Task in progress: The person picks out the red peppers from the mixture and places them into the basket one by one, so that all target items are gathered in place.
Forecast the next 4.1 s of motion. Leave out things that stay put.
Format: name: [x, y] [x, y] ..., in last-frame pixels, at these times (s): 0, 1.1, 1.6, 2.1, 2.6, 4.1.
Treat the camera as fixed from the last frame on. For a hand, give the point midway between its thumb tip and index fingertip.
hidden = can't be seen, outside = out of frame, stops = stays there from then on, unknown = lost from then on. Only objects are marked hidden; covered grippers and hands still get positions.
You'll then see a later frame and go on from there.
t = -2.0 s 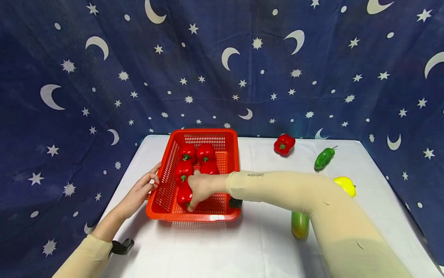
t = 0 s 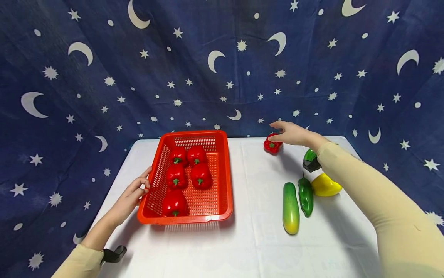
red bell pepper: [273, 144] [274, 143] [273, 143] [273, 142] [249, 134] [205, 197]
right hand: [271, 132] [279, 138] [278, 139] [278, 136] [253, 131] [206, 198]

